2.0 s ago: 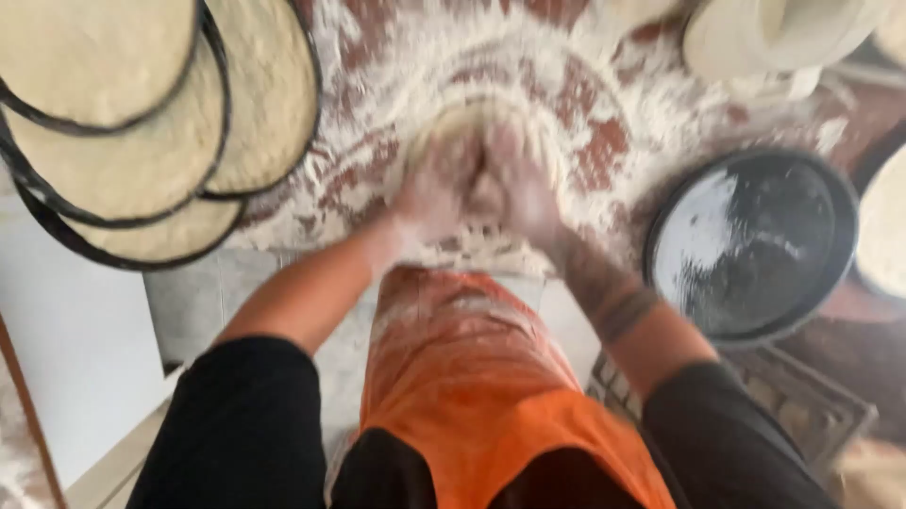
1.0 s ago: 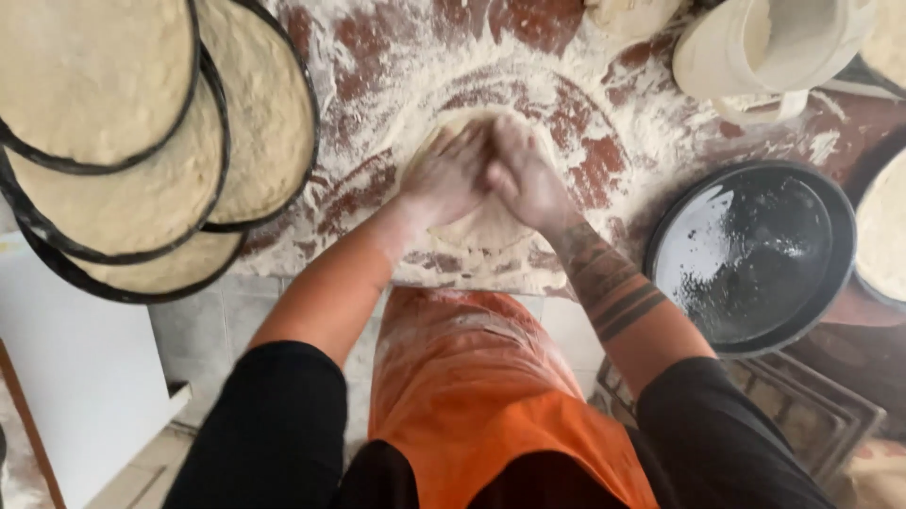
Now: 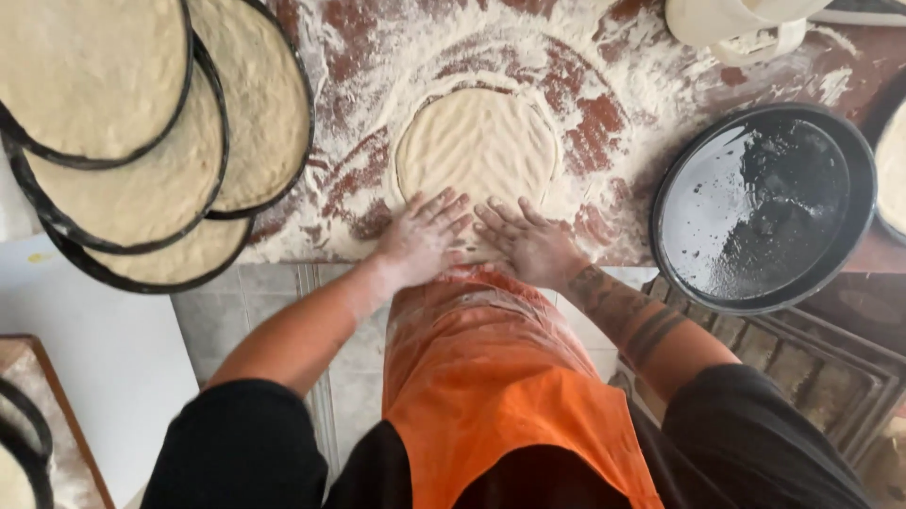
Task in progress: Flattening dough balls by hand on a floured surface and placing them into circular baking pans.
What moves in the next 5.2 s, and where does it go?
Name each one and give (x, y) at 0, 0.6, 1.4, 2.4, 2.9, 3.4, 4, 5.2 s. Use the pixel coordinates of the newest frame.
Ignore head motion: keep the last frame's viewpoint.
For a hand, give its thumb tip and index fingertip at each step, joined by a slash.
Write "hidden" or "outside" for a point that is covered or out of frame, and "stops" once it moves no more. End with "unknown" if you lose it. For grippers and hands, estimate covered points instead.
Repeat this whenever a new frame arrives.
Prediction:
pale dough, flattened round: (476, 158) (474, 149) (480, 137) (468, 131) (463, 140) stops
left hand: (468, 260)/(469, 220) (476, 154)/(478, 111) (434, 139)/(435, 108) (462, 137)/(456, 83) (461, 179)/(454, 122) (465, 242)/(467, 197) (484, 98)/(466, 45) (474, 207)/(461, 198)
right hand: (482, 271)/(477, 230) (474, 152)/(482, 103) (535, 128)/(529, 100) (464, 131)/(475, 74) (466, 167)/(467, 124) (477, 244)/(479, 188) (467, 78)/(481, 31) (482, 189)/(488, 172)

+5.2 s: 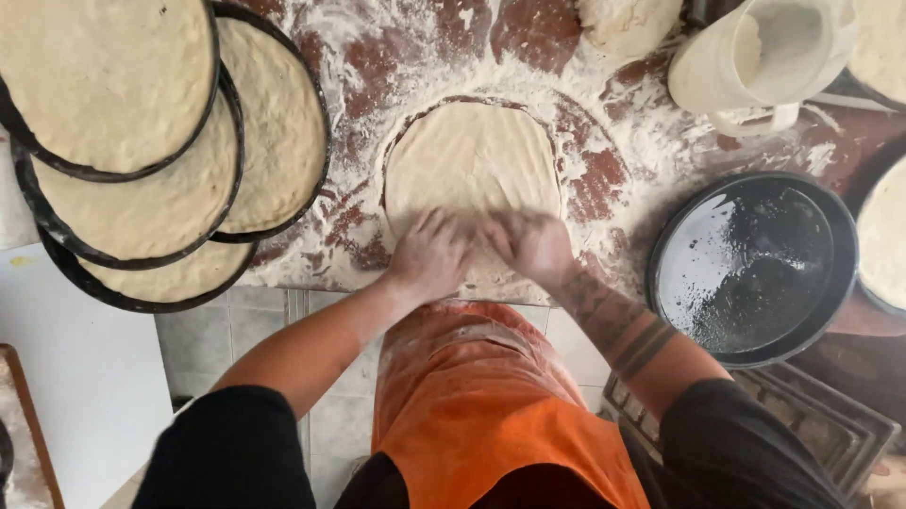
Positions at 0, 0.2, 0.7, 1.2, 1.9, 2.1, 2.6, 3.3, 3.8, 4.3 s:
pale dough, flattened round: (471, 184) (471, 187) (469, 173) (470, 180) (493, 192) (530, 187) (583, 221) (514, 198) (556, 248) (738, 369)
left hand: (478, 253)/(465, 242) (475, 189)/(476, 152) (474, 172)/(472, 123) (484, 244)/(489, 206) (438, 194)/(426, 184) (547, 249)/(551, 226) (459, 260)/(470, 272) (545, 280)/(562, 211) (438, 166)/(501, 193) (627, 245)/(697, 307)
right hand: (487, 235)/(493, 218) (461, 180)/(476, 150) (463, 190)/(481, 133) (484, 234)/(496, 188) (544, 238)/(538, 224) (552, 228)/(540, 212) (529, 202)/(537, 212) (473, 188)/(471, 157) (446, 175)/(454, 222) (749, 379)/(747, 392)

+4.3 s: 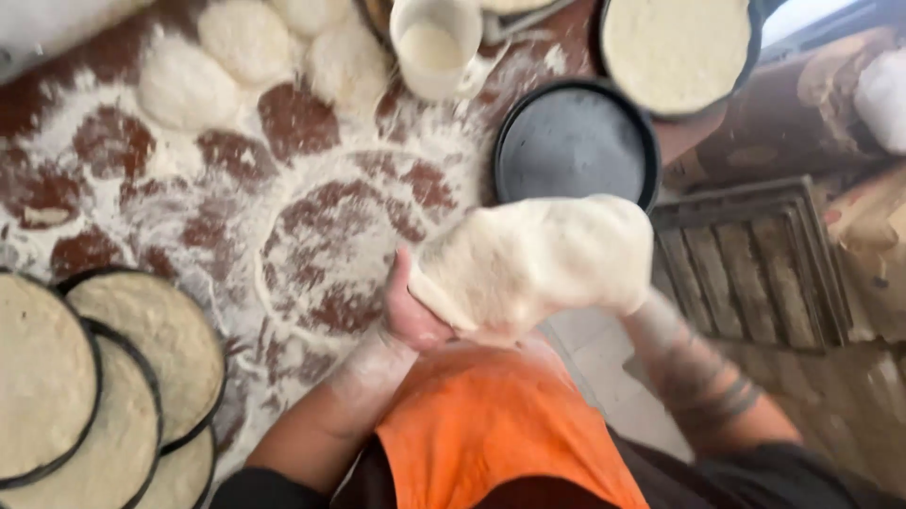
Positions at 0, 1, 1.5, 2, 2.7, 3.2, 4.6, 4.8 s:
pale dough, flattened round: (531, 262) (667, 199) (589, 157) (590, 147) (579, 151) (567, 154) (594, 144) (586, 151)
left hand: (398, 241)/(481, 242) (594, 171)/(607, 163) (515, 178)/(510, 188) (593, 152)/(595, 118) (617, 187)/(633, 178) (619, 227)/(606, 220) (631, 188)/(643, 173) (633, 192)/(646, 160)
right hand: (549, 261)/(548, 271) (753, 195)/(744, 168) (658, 188)/(652, 188) (615, 162)/(628, 135) (666, 190)/(666, 173) (645, 201)/(643, 189) (664, 176)/(661, 151) (689, 185)/(693, 162)

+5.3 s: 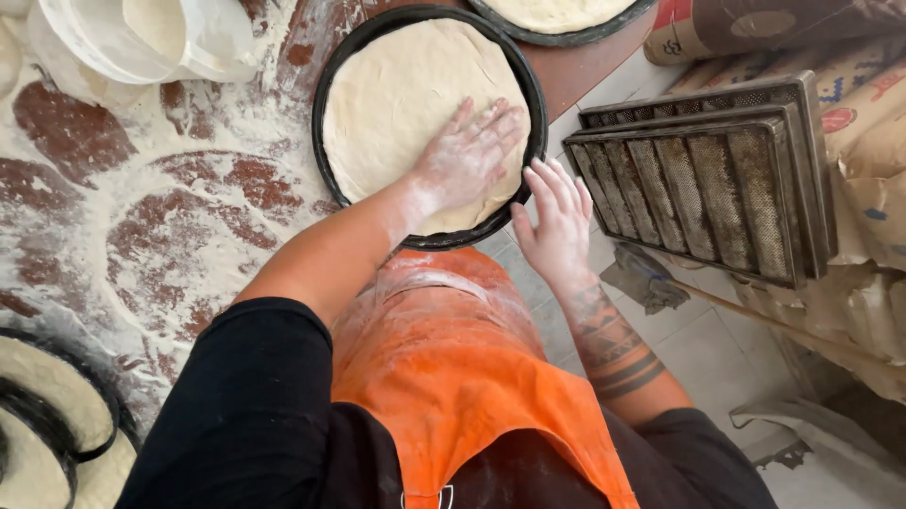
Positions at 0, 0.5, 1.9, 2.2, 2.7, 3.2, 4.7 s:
pale dough, flattened round: (425, 124) (423, 120) (411, 130) (411, 127) (412, 128) (413, 126) (420, 158)
round black baking pan: (429, 126) (426, 120) (415, 129) (417, 126) (415, 128) (415, 125) (419, 162)
left hand: (506, 170)/(525, 127) (491, 150)/(508, 104) (372, 192)/(376, 161) (389, 251)/(389, 213) (400, 261)/(404, 233) (376, 230)/(364, 189) (339, 191)/(334, 194)
right hand: (513, 206)/(527, 171) (479, 142)/(513, 94) (391, 177)/(410, 115) (383, 180)/(394, 125) (437, 269)/(444, 232) (459, 170)/(488, 151) (508, 204)/(521, 217)

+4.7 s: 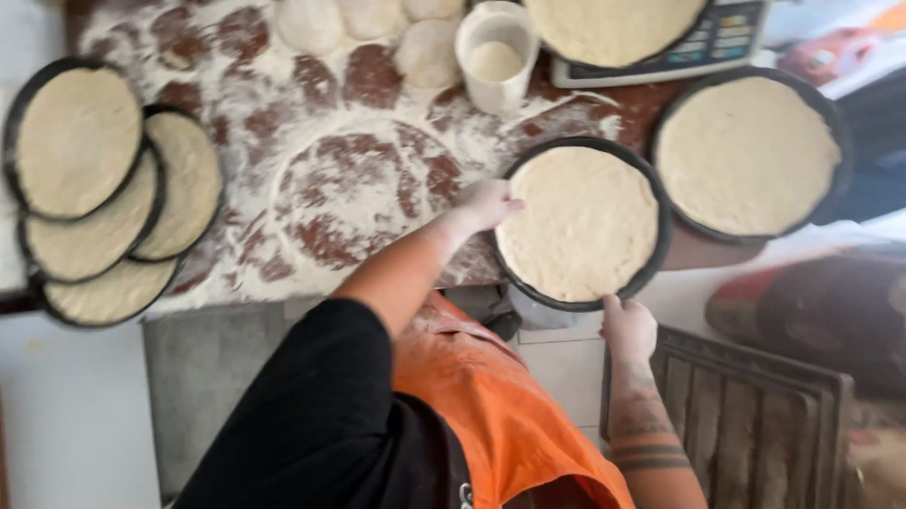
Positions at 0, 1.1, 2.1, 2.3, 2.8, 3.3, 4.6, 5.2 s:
pale dough, flattened round: (582, 223) (529, 230) (148, 22) (145, 25) (151, 35) stops
round black baking pan: (582, 223) (532, 227) (137, 19) (135, 20) (145, 32) stops
left hand: (523, 203)/(509, 207) (280, 270)/(289, 273) (237, 284)/(251, 290) (239, 273)/(252, 281) (244, 221)/(237, 242) (272, 176)/(278, 179) (309, 188)/(282, 161) (221, 285)/(223, 260)
right hand: (608, 299)/(607, 318) (567, 324)/(591, 332) (175, 63)/(190, 54) (177, 76)/(187, 79) (235, 125)/(250, 134) (382, 225)/(408, 192) (398, 276)/(424, 229) (343, 209)/(371, 178)

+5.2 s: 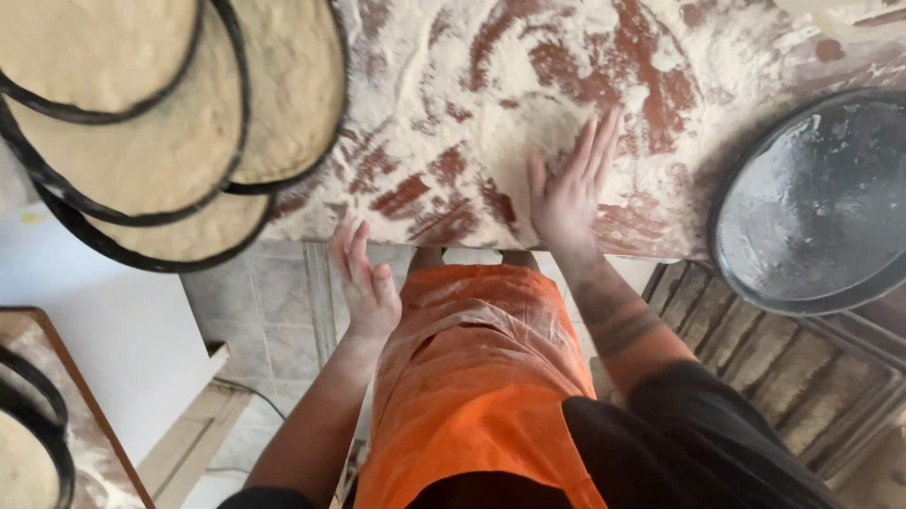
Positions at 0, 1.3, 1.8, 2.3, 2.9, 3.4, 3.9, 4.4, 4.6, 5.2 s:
pale dough ball: outside outside outside outside (505, 125) (500, 117) (512, 115) (523, 89) (518, 109) (535, 110)
left hand: (383, 273)/(366, 224) (370, 268)/(350, 244) (392, 300)/(378, 283) (368, 279)/(362, 260) (359, 269)/(351, 247) (314, 290)/(305, 268) (320, 296)/(310, 274) (371, 264)/(358, 243) (385, 273)/(371, 251) (463, 220)/(450, 190)
right hand: (523, 149)/(594, 117) (564, 106)/(562, 85) outside outside (507, 123)/(521, 78) (432, 123)/(471, 59) (496, 77)/(542, 24) (466, 116)/(492, 50) (430, 127)/(450, 51) (495, 104)/(519, 34)

